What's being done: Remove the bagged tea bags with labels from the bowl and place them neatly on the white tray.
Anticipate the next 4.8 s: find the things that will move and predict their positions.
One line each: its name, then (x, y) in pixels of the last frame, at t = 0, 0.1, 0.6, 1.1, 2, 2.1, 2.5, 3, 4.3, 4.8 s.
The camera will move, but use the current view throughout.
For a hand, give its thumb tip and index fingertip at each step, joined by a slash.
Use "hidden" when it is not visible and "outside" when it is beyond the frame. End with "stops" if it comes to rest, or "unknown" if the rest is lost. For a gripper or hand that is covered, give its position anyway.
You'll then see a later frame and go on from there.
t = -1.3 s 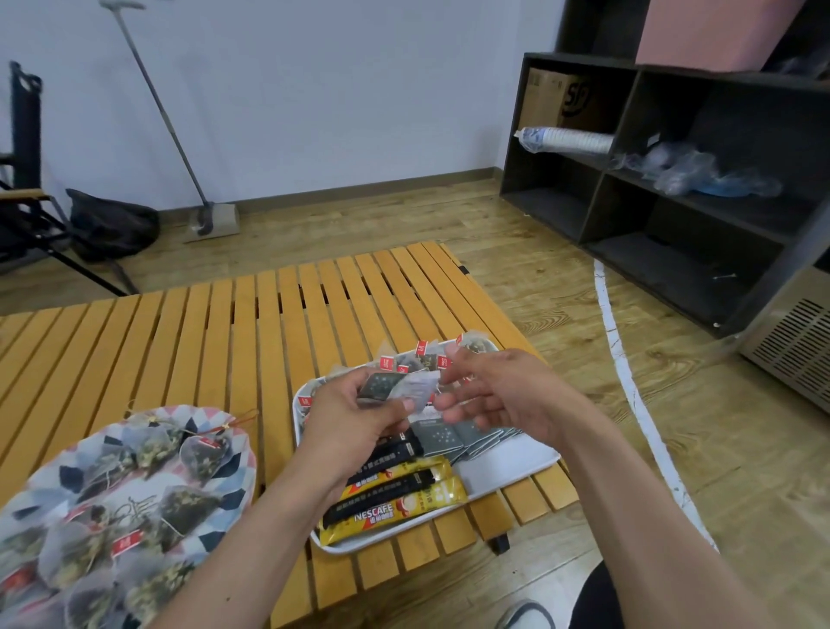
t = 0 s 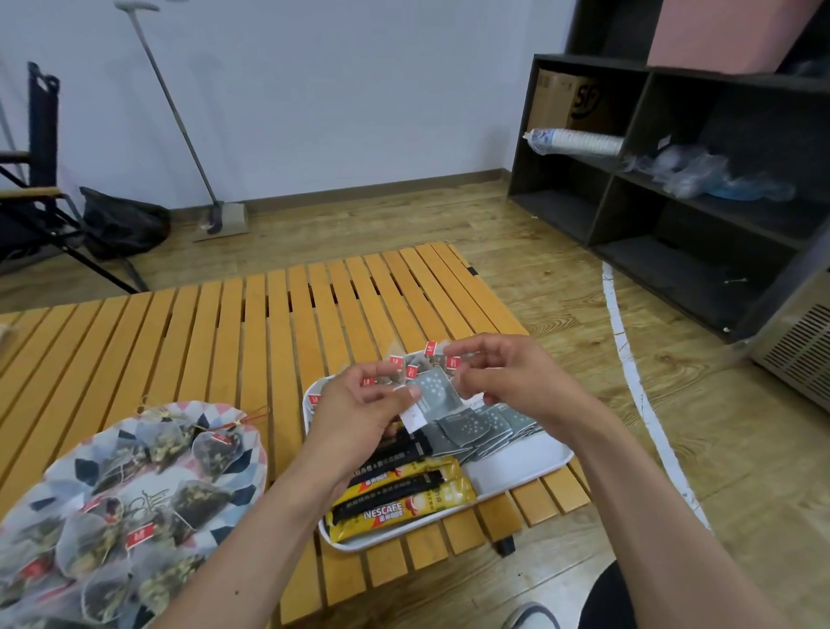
gray-green tea sachet with white edge: (432, 396) (432, 394) (465, 413) (493, 409) (526, 400) stops
thin orange rubber band: (250, 415) (250, 415) (250, 415) (250, 415) (250, 415) (249, 415) (243, 413) (235, 410) (507, 476) (529, 466)
thin orange rubber band: (235, 423) (235, 423) (235, 423) (235, 423) hidden hidden hidden (174, 415) (479, 431) (509, 439)
left hand: (421, 387)/(402, 367) (424, 390)/(406, 380) (434, 401)/(430, 389) (482, 434)/(486, 421) (342, 410)/(346, 392) (263, 420)/(262, 408) (88, 432)/(95, 419) (154, 405)/(163, 400) (464, 430)/(464, 429) (487, 445)/(479, 439)
right hand: (461, 385)/(447, 356) (452, 383)/(442, 365) (469, 403)/(477, 396) (505, 397)/(518, 393) (380, 399)/(379, 396) (327, 413)/(325, 408) (217, 408)/(220, 390) (242, 412)/(235, 405) (537, 455)/(554, 448) (535, 437)/(538, 428)

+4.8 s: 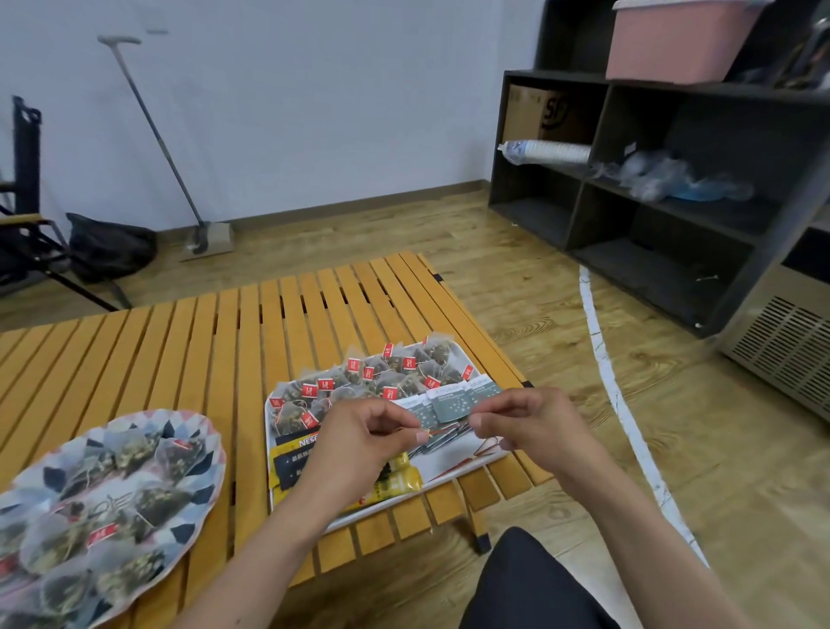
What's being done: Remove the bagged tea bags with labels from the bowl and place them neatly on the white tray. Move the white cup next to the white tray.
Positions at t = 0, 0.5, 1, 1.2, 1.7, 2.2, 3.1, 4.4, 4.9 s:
white rectangular tray: (385, 427) (385, 427) (385, 427) (387, 426) (384, 403) (363, 304) (363, 288) stops
small white cup: outside outside outside outside outside outside outside (87, 357) (254, 309)
thin orange rubber band: (475, 455) (475, 455) (475, 455) (469, 454) (461, 429) (417, 320) hidden (413, 301) (413, 301)
thin orange rubber band: (445, 427) (444, 456) (438, 463) (435, 467) (429, 439) (396, 325) hidden (403, 308) (403, 308)
left hand: (425, 434)/(418, 428) (428, 446)/(429, 431) (399, 462)/(377, 421) (366, 506)/(308, 429) (341, 485)/(290, 421) (328, 349)/(297, 312) (100, 318)/(89, 307) (67, 393)/(50, 341) (238, 331)/(231, 294)
right hand: (471, 425)/(476, 417) (485, 434)/(496, 422) (490, 435)/(514, 421) (482, 469)/(512, 447) (469, 438)/(496, 428) (423, 324)/(440, 320) (235, 294)/(239, 283) (117, 336)/(119, 335) (275, 294)/(274, 294)

